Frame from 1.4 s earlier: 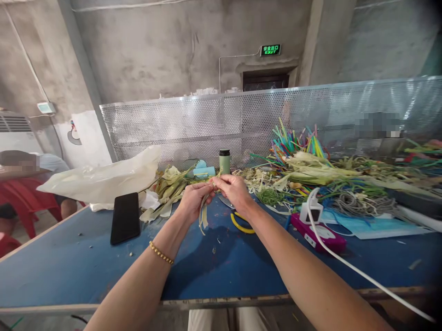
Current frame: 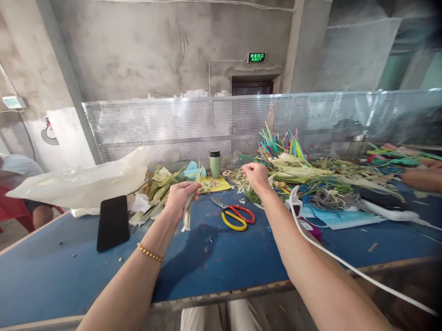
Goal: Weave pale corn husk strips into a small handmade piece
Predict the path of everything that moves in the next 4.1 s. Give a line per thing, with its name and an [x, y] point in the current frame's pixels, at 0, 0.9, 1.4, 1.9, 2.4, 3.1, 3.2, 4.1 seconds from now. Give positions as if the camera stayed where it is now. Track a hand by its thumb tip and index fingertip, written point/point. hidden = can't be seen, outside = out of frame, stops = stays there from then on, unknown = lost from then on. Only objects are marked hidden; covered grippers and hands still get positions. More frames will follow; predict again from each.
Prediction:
pale corn husk strips: [189, 206] [188, 205] [188, 204] [189, 205] [189, 207] [230, 202] [234, 202] [186, 203]
tangled green twine: [253, 195] [253, 195] [252, 194] [250, 175] [250, 176] [258, 166] [259, 167] [262, 177]
left hand: [201, 183]/[200, 186] [202, 183]/[201, 186] [201, 183]/[201, 185] [202, 185]/[203, 187] [204, 186]/[204, 189] [245, 184]/[244, 187] [248, 185]/[249, 189] [211, 193]/[209, 194]
right hand: [248, 165]/[243, 166] [244, 175]/[245, 179] [246, 178]/[245, 178] [261, 161]/[260, 161] [252, 159]/[253, 162] [249, 153]/[249, 157] [251, 153]/[250, 157] [250, 160]/[249, 163]

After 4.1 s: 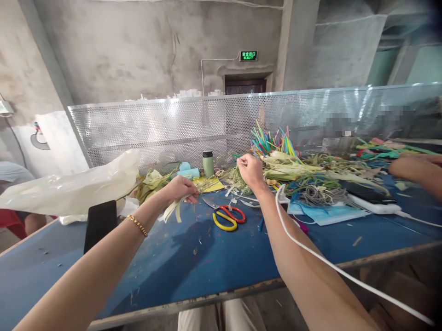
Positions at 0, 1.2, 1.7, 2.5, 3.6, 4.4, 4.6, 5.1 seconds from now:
pale corn husk strips: [175, 206] [183, 206] [177, 214] [182, 212] [180, 218] [182, 216] [185, 213] [185, 211]
tangled green twine: [239, 179] [254, 193] [253, 197] [257, 198] [252, 198] [254, 200] [252, 200] [246, 199]
left hand: [200, 195]/[198, 196] [200, 186]/[199, 187] [194, 194]/[195, 196] [197, 190]/[198, 194] [192, 192]/[193, 199] [195, 189]/[194, 194] [194, 189]/[195, 188] [193, 187]/[195, 189]
right hand: [239, 160]/[238, 163] [204, 185]/[205, 188] [203, 189]/[204, 191] [203, 192]/[203, 193] [196, 199]/[200, 202] [193, 194]/[199, 198] [192, 192]/[194, 195] [192, 195]/[198, 199]

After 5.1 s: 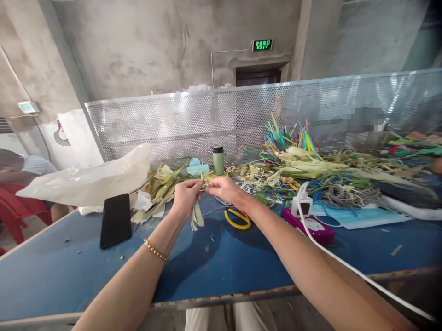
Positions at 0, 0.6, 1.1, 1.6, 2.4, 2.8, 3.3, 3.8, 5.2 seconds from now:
pale corn husk strips: [197, 208] [197, 209] [197, 207] [191, 209] [193, 215] [192, 216] [188, 209] [194, 214] [196, 221]
tangled green twine: [262, 198] [262, 197] [260, 199] [260, 196] [266, 195] [268, 195] [269, 195] [255, 189] hidden
left hand: [205, 184]/[206, 185] [203, 184]/[204, 185] [202, 182]/[203, 186] [214, 187]/[213, 193] [214, 192]/[211, 190] [221, 195]/[215, 197] [208, 180]/[198, 182] [213, 186]/[205, 188] [202, 192]/[206, 195]
right hand: [204, 192]/[210, 195] [208, 188]/[206, 191] [205, 185]/[208, 192] [208, 183]/[210, 190] [217, 177]/[210, 178] [212, 184]/[211, 190] [212, 190]/[213, 197] [206, 185]/[210, 187] [206, 187]/[213, 194]

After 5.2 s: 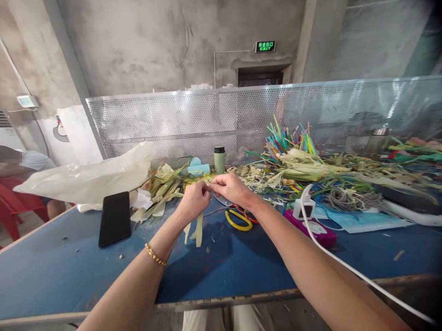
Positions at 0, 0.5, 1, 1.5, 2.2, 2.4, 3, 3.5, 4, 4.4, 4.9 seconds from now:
pale corn husk strips: [198, 222] [200, 221] [201, 219] [203, 218] [202, 219] [202, 219] [202, 220] [201, 218] [204, 213] [209, 213] [201, 217]
right hand: [208, 187]/[215, 194] [209, 182]/[212, 193] [215, 190]/[214, 192] [214, 188]/[216, 193] [215, 194]/[211, 195] [217, 190]/[214, 187] [218, 193]/[211, 189] [216, 194]/[217, 197] [217, 195]/[219, 199] [217, 198]/[216, 203] [215, 201]/[216, 205]

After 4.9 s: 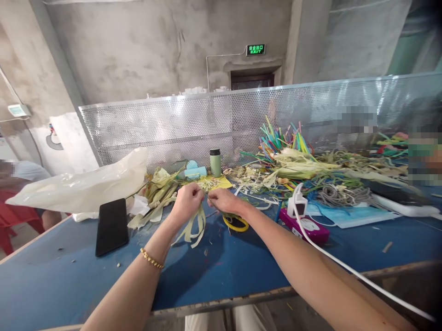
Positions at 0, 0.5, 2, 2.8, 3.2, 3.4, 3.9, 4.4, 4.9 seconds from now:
pale corn husk strips: [198, 220] [197, 224] [209, 212] [205, 213] [205, 214] [209, 212] [209, 212] [205, 212] [200, 216]
left hand: [200, 194]/[200, 200] [203, 202]/[205, 204] [205, 196]/[201, 189] [201, 193]/[202, 199] [199, 194]/[202, 192] [198, 192]/[201, 191] [201, 196]/[204, 197] [198, 194]/[196, 197] [193, 197]/[196, 197]
right hand: [211, 203]/[212, 207] [207, 198]/[212, 204] [207, 193]/[207, 195] [205, 192]/[206, 196] [204, 191]/[209, 196] stops

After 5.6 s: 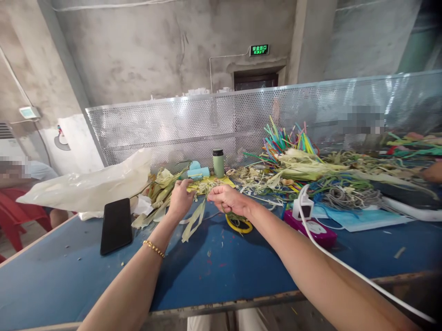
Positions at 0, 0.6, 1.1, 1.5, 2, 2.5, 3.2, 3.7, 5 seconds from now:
pale corn husk strips: [195, 218] [195, 218] [181, 220] [186, 216] [195, 221] [197, 217] stops
tangled green twine: [238, 218] [238, 217] [243, 210] [250, 194] [252, 191] stops
red and yellow scissors: [240, 222] [240, 222] [240, 222] [240, 222] [240, 222] [238, 221] [233, 208] [219, 205] [225, 215]
left hand: [192, 191]/[193, 183] [213, 197]/[207, 205] [203, 194]/[203, 202] [198, 193]/[199, 190] [212, 201]/[208, 199] [209, 199]/[208, 194] [204, 192]/[203, 190] [202, 191]/[200, 191] [193, 191]/[195, 190]
right hand: [207, 198]/[211, 200] [208, 192]/[214, 195] [219, 193]/[223, 197] [244, 172]/[243, 176] [232, 194]/[234, 199] [234, 218]/[235, 214] [222, 211]/[224, 207] [217, 204]/[218, 202] [215, 207]/[210, 210]

